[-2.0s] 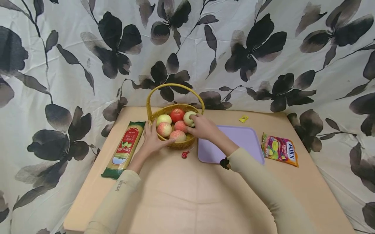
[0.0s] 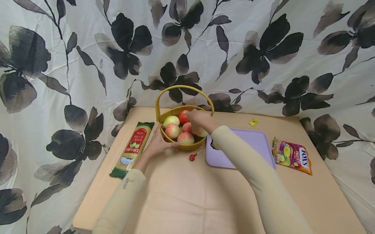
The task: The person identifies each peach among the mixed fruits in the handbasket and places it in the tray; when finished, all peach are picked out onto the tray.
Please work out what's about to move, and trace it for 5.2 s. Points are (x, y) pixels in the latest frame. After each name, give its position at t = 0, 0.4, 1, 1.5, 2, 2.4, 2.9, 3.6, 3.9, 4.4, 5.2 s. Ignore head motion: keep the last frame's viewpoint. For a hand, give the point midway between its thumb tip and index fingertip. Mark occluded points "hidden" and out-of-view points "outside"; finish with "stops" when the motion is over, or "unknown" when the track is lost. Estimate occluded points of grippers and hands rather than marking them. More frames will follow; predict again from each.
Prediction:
pink and cream peach: (200, 130) (201, 131) (214, 141) (216, 155) stops
right hand: (195, 129) (199, 130) (212, 141) (213, 155) (210, 157) (210, 157) (209, 152) (182, 131) (179, 135) (180, 139) (182, 140)

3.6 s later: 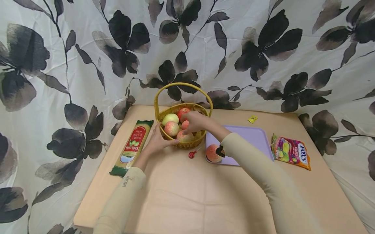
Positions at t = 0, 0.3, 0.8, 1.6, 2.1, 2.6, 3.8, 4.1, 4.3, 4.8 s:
pink and yellow peach: (185, 136) (186, 136) (186, 136) (185, 136) (191, 130) (215, 134) (231, 155) stops
right hand: (181, 129) (178, 133) (179, 136) (182, 138) (189, 130) (213, 134) (230, 156) stops

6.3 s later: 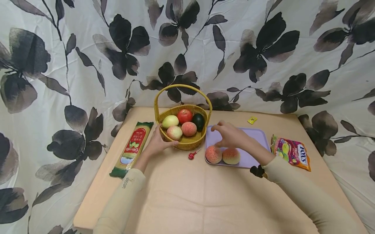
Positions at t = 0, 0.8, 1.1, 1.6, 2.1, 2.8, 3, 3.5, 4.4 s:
reddish pink peach: (189, 129) (189, 129) (188, 128) (188, 129) (188, 125) (218, 132) (235, 138) (253, 151) (250, 157)
right hand: (212, 140) (181, 124) (184, 126) (185, 127) (186, 124) (216, 132) (233, 138) (250, 152) (246, 158)

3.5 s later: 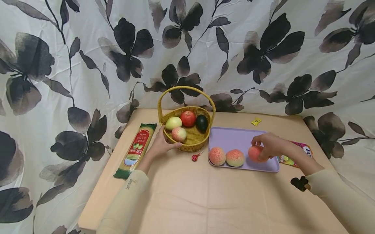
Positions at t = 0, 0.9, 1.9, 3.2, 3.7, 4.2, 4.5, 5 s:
pink and pale yellow peach: (179, 135) (179, 135) (179, 135) (178, 134) (186, 137) (189, 137) (191, 137) (196, 135)
right hand: (255, 155) (251, 161) (244, 153) (171, 132) (180, 136) (186, 137) (187, 138) (192, 135)

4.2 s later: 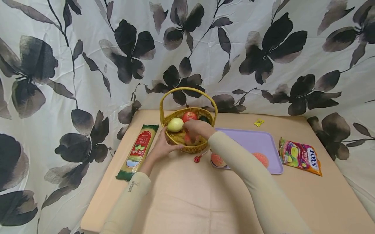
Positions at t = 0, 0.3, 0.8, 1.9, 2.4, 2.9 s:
pink and pale yellow peach: (192, 138) (194, 139) (198, 137) (267, 143) (279, 159) (277, 164)
right hand: (188, 138) (189, 139) (194, 136) (263, 144) (277, 160) (276, 166)

